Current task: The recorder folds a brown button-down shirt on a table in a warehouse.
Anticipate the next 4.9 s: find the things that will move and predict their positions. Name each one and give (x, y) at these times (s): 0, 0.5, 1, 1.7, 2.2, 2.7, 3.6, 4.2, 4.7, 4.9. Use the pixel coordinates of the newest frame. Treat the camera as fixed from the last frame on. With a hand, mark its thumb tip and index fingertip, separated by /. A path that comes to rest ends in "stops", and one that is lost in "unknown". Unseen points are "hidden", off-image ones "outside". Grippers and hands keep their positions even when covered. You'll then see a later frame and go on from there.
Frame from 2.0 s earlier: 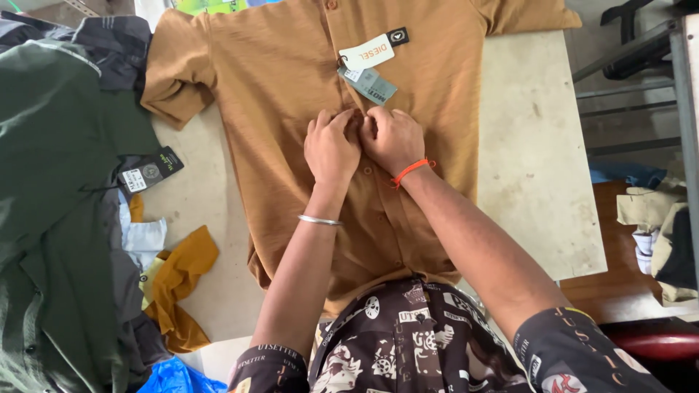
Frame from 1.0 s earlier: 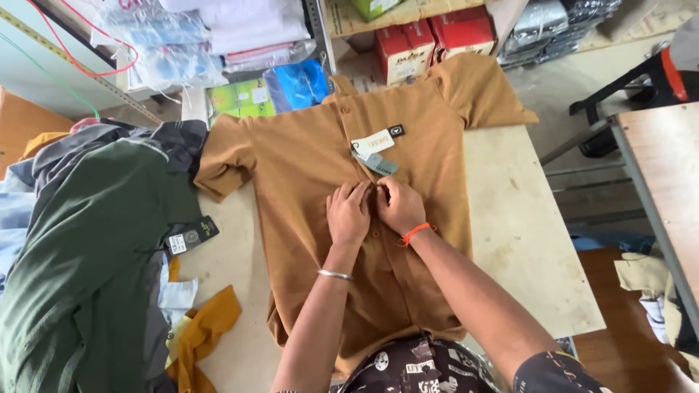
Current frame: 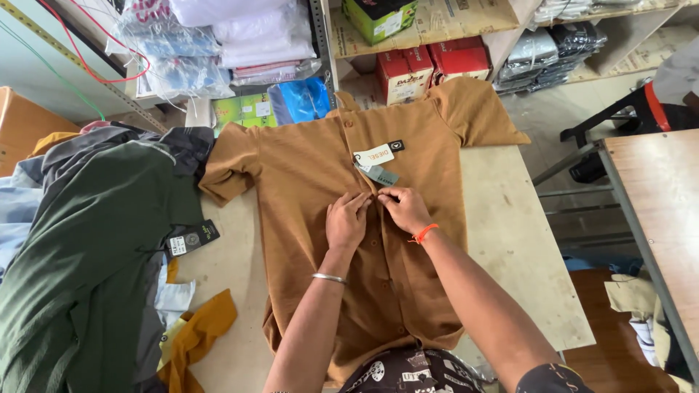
right hand: (381, 196)/(381, 191) (377, 199)/(379, 195) (377, 203)/(381, 200) (390, 199)/(390, 203) (381, 201)/(381, 199) (382, 205)/(378, 197) (379, 208)/(375, 197) stops

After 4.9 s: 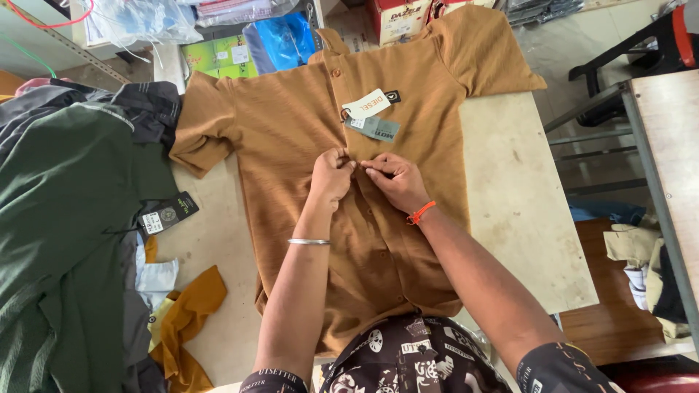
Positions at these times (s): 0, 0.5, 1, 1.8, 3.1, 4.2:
left hand: (355, 161)/(358, 154) (354, 163)/(356, 155) (363, 173)/(358, 158) (361, 169)/(358, 162) (362, 169)/(364, 152) (367, 216)/(367, 198)
right hand: (370, 171)/(363, 162) (367, 171)/(370, 168) (372, 171)/(375, 166) (373, 168)/(377, 167) (377, 177)/(372, 156) (377, 219)/(389, 205)

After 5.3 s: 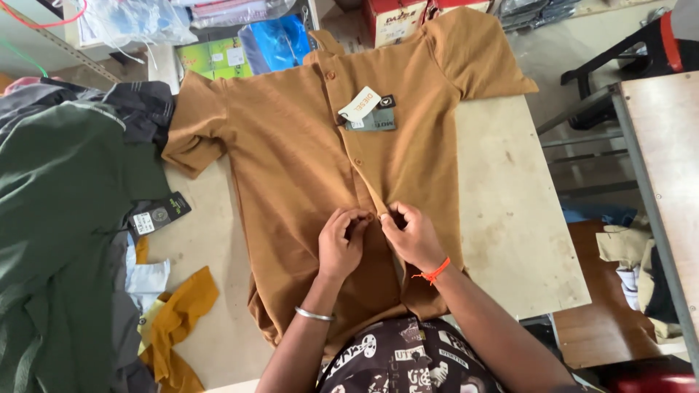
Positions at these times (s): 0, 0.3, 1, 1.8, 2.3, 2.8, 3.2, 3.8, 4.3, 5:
left hand: (363, 221)/(365, 213) (367, 220)/(368, 211) (367, 224)/(367, 212) (366, 225)/(368, 214) (364, 223)/(369, 210) (362, 228)/(375, 204) (364, 228)/(373, 205) (358, 235)/(370, 199) (359, 227)/(373, 201) (363, 222)/(368, 211)

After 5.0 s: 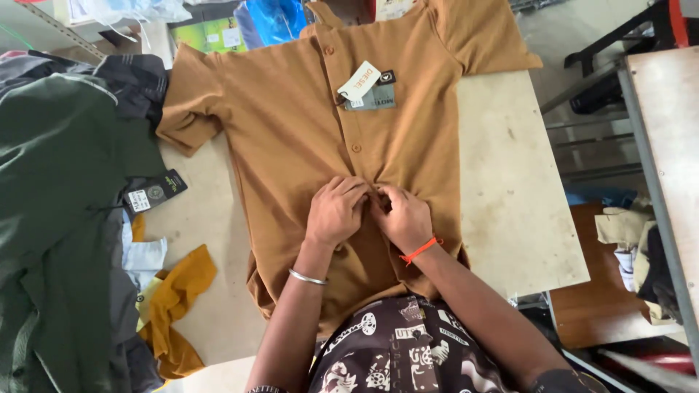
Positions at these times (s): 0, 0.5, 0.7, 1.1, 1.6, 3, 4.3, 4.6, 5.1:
left hand: (362, 198)/(367, 188) (361, 199)/(370, 187) (361, 198)/(369, 188) (364, 198)/(371, 186) (365, 200)/(367, 190) (366, 198)/(370, 192) (366, 203)/(368, 196) (360, 206)/(370, 194) (343, 201)/(337, 179)
right hand: (371, 199)/(380, 192) (383, 199)/(381, 187) (385, 202)/(381, 191) (386, 203)/(382, 190) (382, 200)/(384, 199) (379, 204)/(383, 201) (377, 204)/(383, 201) (380, 209)/(383, 203) (395, 282)/(385, 270)

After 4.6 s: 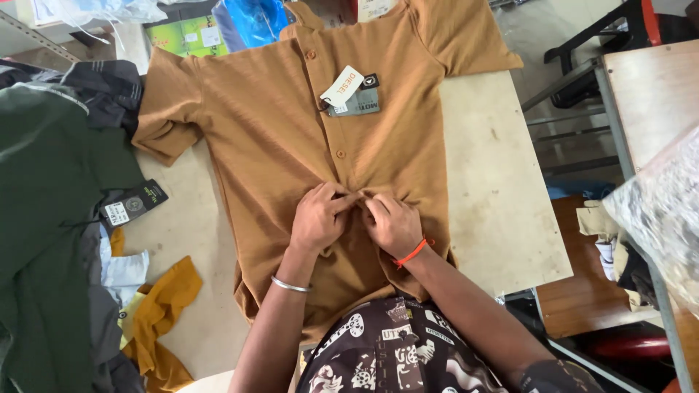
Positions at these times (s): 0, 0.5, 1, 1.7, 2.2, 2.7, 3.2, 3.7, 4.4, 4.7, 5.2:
brown button-down shirt: (340, 156) (338, 154) (334, 139) (336, 149) stops
left hand: (346, 207)/(356, 195) (329, 203)/(322, 182) (308, 159)/(282, 131) (355, 258)/(354, 240) (359, 251)/(361, 228) (361, 241)/(362, 234) (362, 244)/(360, 234) (360, 241)/(356, 238) (358, 235)/(358, 234) (360, 236)/(360, 235) (365, 237)/(367, 236)
right hand: (366, 210)/(369, 204) (384, 283)/(373, 271) (374, 183)/(381, 145) (372, 265)/(381, 233) (391, 242)/(391, 231) (383, 237)/(387, 232) (391, 235)/(392, 234) (380, 247)/(383, 242) (388, 240)/(391, 239) (385, 241)/(391, 236) (381, 245)/(384, 241)

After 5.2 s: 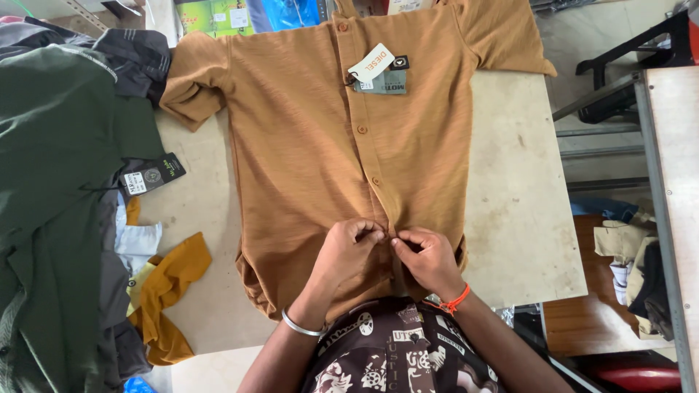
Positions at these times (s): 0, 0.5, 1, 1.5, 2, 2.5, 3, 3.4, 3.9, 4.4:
brown button-down shirt: (360, 138) (361, 136) (362, 139) (361, 141) (359, 139) (362, 142) (361, 140) (356, 109) (360, 104) (357, 101)
left hand: (379, 232)/(381, 232) (378, 232)/(377, 227) (380, 233)/(373, 235) (376, 235)/(371, 235) (384, 241)/(378, 239) (381, 241)/(376, 240) (343, 211)/(320, 176) (341, 172)/(321, 139) (373, 254)/(372, 235) (376, 261)/(374, 244)
right hand: (395, 242)/(397, 238) (397, 242)/(395, 235) (390, 241)/(389, 235) (389, 238)/(392, 239) (389, 241)/(395, 241) (398, 239)/(400, 237) (402, 210)/(418, 171) (391, 176)/(407, 145) (423, 253)/(417, 228) (429, 288)/(416, 270)

